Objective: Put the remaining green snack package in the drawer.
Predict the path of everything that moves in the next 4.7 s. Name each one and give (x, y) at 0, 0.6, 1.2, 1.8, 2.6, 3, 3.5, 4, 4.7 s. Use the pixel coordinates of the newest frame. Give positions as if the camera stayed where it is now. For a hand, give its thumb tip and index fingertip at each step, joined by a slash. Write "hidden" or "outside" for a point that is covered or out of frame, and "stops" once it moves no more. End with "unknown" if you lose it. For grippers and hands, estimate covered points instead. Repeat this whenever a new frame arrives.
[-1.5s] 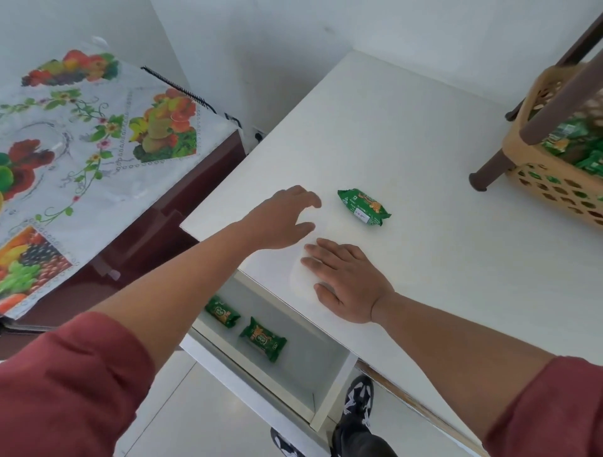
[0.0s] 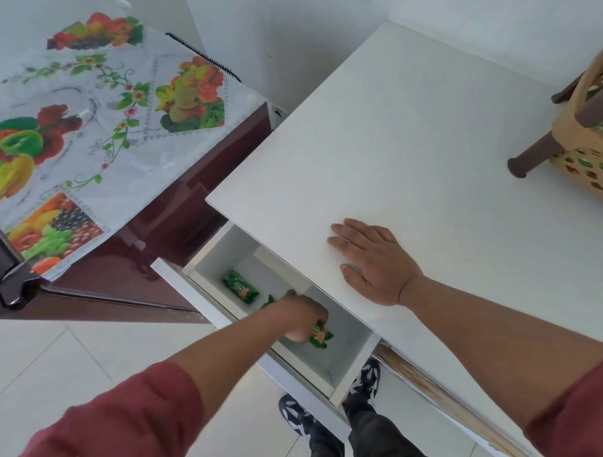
green snack package: (317, 334) (318, 351) (314, 351) (313, 353) (311, 351) (311, 351) hidden hidden hidden
white drawer: (267, 320) (267, 320) (267, 320) (267, 320) (275, 322) (287, 304) (297, 298) (299, 297) (302, 296)
left hand: (301, 330)/(315, 326) (303, 342)/(312, 341) (303, 347)/(318, 339) (311, 336)/(327, 325) (291, 309)/(280, 277) (311, 280)/(302, 256) (303, 272)/(301, 258) (273, 291)/(299, 253) (282, 294)/(301, 256)

